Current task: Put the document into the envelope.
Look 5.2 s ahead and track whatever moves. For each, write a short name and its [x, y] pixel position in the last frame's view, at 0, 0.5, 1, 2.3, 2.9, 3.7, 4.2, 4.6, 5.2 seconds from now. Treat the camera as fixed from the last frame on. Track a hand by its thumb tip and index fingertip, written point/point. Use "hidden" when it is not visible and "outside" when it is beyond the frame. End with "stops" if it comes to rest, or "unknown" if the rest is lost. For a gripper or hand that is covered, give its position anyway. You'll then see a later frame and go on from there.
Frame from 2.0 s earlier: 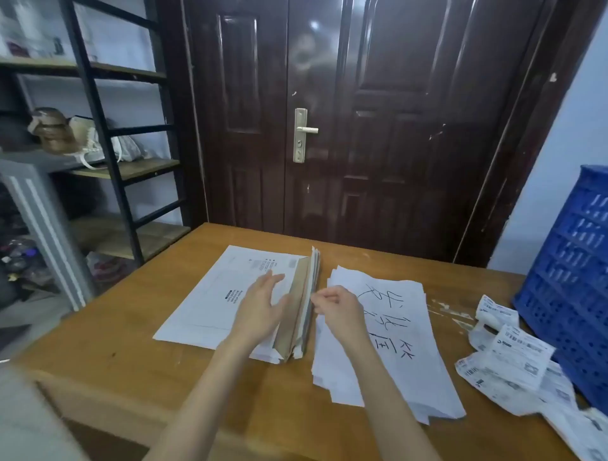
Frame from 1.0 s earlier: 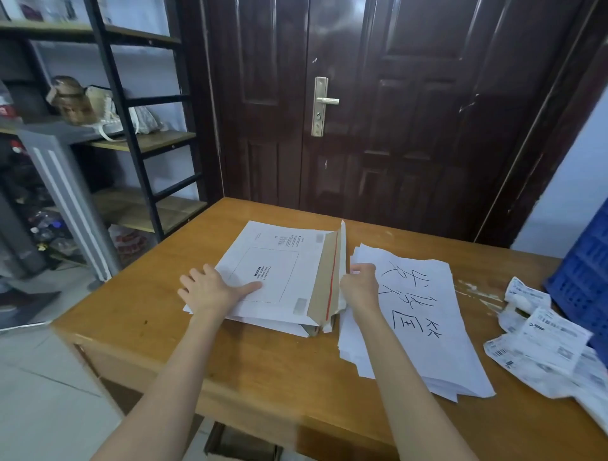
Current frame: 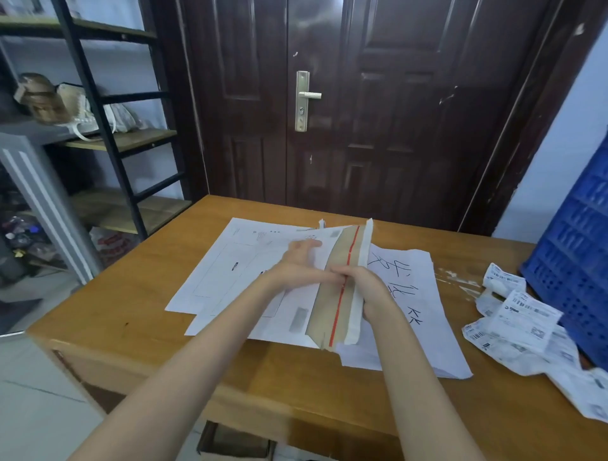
white cardboard envelope: [280, 290] [270, 279] [274, 279] [271, 297] [267, 288] [293, 271] [312, 268] [306, 279] [276, 274]
paper sheet with handwritten characters: [409, 304] [409, 304] [409, 304] [409, 304] [409, 304] [409, 304] [409, 304] [409, 304] [397, 294]
left hand: [348, 272]/[324, 241] [318, 246]/[322, 247] [305, 238]/[313, 232] [304, 285]/[318, 267] [309, 284]/[322, 258] [291, 232]/[302, 221] [305, 231]/[315, 218] [309, 234]/[317, 226] [294, 232]/[300, 217]
right hand: [330, 272]/[327, 269] [328, 284]/[329, 277] [329, 277]/[330, 259] [338, 271]/[316, 270] [318, 276]/[310, 265] [287, 273]/[280, 287] [391, 239]/[384, 238] [399, 302]/[447, 298] [436, 289]/[433, 277]

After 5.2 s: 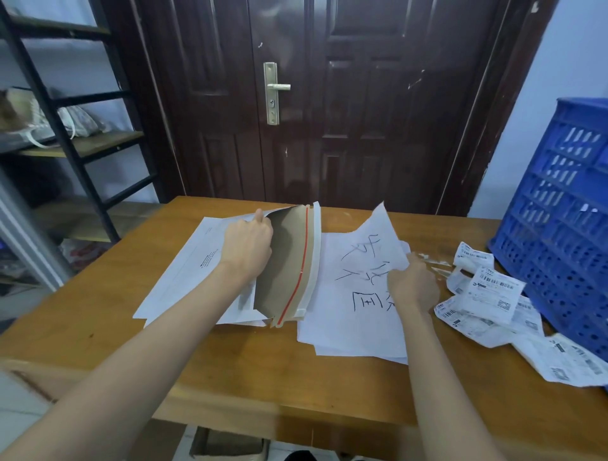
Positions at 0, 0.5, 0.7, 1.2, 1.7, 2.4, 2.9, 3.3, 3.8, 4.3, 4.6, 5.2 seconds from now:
white cardboard envelope: [242, 271] [225, 273] [229, 275] [216, 284] [223, 286] [225, 285] [229, 280] [229, 279] [241, 278] [254, 282] [267, 283] [258, 288]
paper sheet with handwritten characters: [359, 280] [356, 274] [344, 285] [327, 268] [321, 260] [316, 276] [305, 263] [300, 266] [301, 267] [308, 270] [308, 294] [294, 300]
left hand: [260, 227]/[266, 211] [251, 233]/[254, 224] [255, 233]/[259, 225] [257, 238]/[262, 230] [262, 243]/[268, 240] [263, 239]/[270, 226] [262, 240]/[271, 234] [265, 239]/[272, 231] [274, 241]/[280, 232] [290, 242]/[294, 223] [299, 247]/[306, 234] [287, 241]/[295, 226]
right hand: [405, 272]/[403, 260] [399, 254]/[397, 254] [385, 255]/[378, 255] [379, 228]/[370, 231] [370, 228]/[366, 226] [337, 273]/[347, 256] [326, 266]/[328, 254] [318, 267]/[321, 256] [302, 281]/[308, 264] [299, 274]/[303, 268] [305, 277]/[303, 278] [294, 288]/[289, 280]

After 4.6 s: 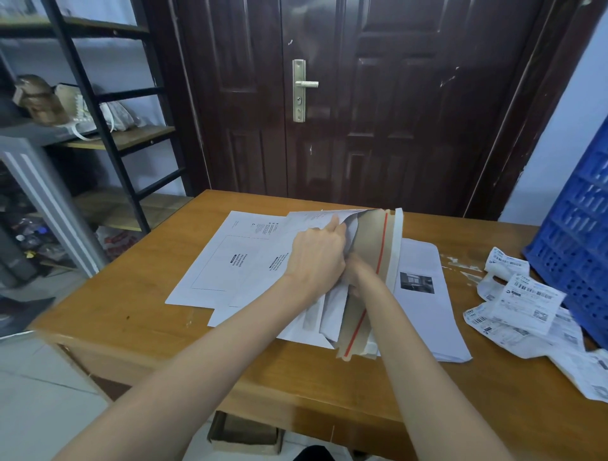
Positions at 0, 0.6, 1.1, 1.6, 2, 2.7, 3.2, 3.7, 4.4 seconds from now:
white cardboard envelope: [295, 278] [285, 281] [295, 288] [306, 297] [325, 281] [325, 294] [329, 304] [326, 304] [323, 309]
paper sheet with handwritten characters: [337, 290] [323, 294] [337, 305] hidden hidden hidden hidden hidden hidden
left hand: [327, 243]/[334, 231] [315, 237]/[323, 223] [342, 245]/[351, 232] [329, 264]/[330, 251] [307, 244]/[303, 216] [325, 268]/[305, 240] [322, 276]/[305, 259] [310, 262]/[292, 255] [300, 268]/[293, 254]
right hand: [330, 274]/[329, 275] [320, 284]/[315, 275] [343, 263]/[337, 265] [344, 288]/[346, 273] [363, 239]/[346, 219] [359, 253]/[364, 246] [349, 275]/[369, 261] [356, 271]/[367, 261] [365, 268]/[369, 258]

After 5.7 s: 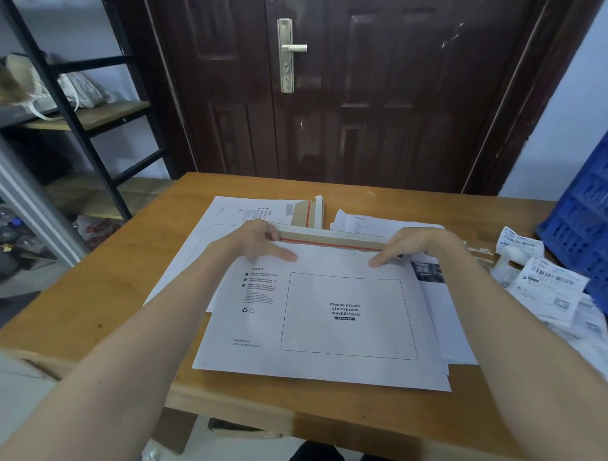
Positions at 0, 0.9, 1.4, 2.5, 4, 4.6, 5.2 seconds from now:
white cardboard envelope: [325, 306] [326, 307] [328, 307] [332, 304] [369, 304] [375, 314] [372, 312]
left hand: [296, 255]/[276, 250] [297, 256]/[275, 252] [296, 256]/[277, 256] [268, 257]/[226, 233] [300, 269]/[277, 251] [292, 255]/[285, 257] [294, 258]/[285, 255]
right hand: [368, 262]/[380, 264] [367, 269]/[376, 261] [369, 268]/[377, 266] [371, 265]/[400, 228] [319, 245]/[308, 241] [316, 272]/[311, 255] [317, 271]/[311, 253]

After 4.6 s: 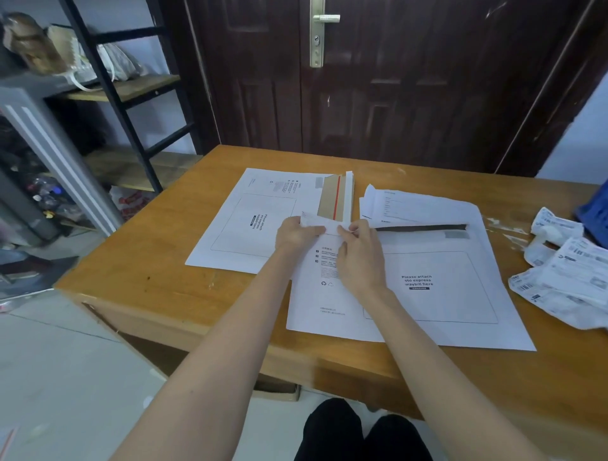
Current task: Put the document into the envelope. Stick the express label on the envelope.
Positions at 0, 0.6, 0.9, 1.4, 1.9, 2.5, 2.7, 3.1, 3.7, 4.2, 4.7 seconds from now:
white cardboard envelope: [404, 283] [400, 281] [366, 270] [372, 271] [370, 272] [362, 272] [355, 269] stops
white express label: [579, 271] [579, 271] [579, 271] [579, 271] [579, 271] [579, 271] [579, 271] [579, 263] [564, 256] [532, 239] [509, 233]
left hand: [323, 224]/[316, 227] [325, 228]/[315, 225] [315, 212]/[286, 193] [414, 260]/[395, 226] [412, 263]/[395, 228] [417, 261]/[398, 228] [461, 242]/[457, 229] [519, 274]/[526, 280] [525, 266]/[534, 272] [499, 249]/[512, 252] [477, 241]/[484, 240]
right hand: [347, 241]/[342, 226] [348, 240]/[342, 223] [394, 238]/[410, 207] [452, 243]/[464, 219] [440, 244]/[433, 224] [452, 236]/[450, 223] [509, 226]/[506, 212] [563, 289]/[552, 283] [544, 272]/[540, 272] [564, 262]/[574, 268] [551, 296]/[583, 274]

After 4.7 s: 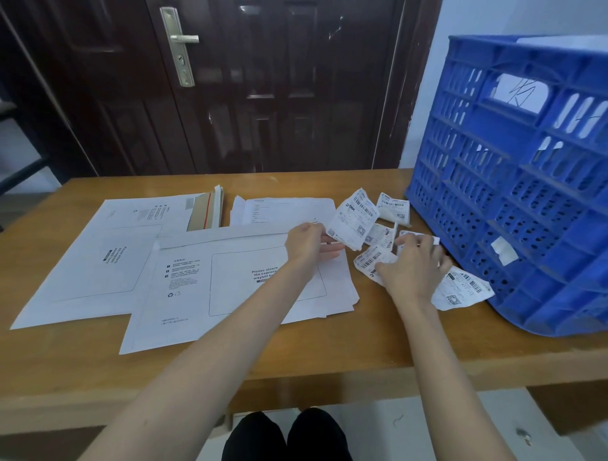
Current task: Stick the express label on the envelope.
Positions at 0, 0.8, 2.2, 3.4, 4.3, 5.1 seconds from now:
white express label: [352, 220] [311, 212] [293, 227] [292, 225] [296, 234] [280, 247]
left hand: [320, 232]/[328, 230] [282, 245]/[291, 246] [267, 242]/[273, 249] [271, 242]/[268, 251] [278, 240]/[274, 257] [262, 233]/[269, 248]
right hand: [384, 265]/[400, 242] [291, 237]/[296, 241] [295, 234]/[293, 237] [275, 245]/[274, 254] [287, 232]/[282, 249] [286, 233]/[276, 252]

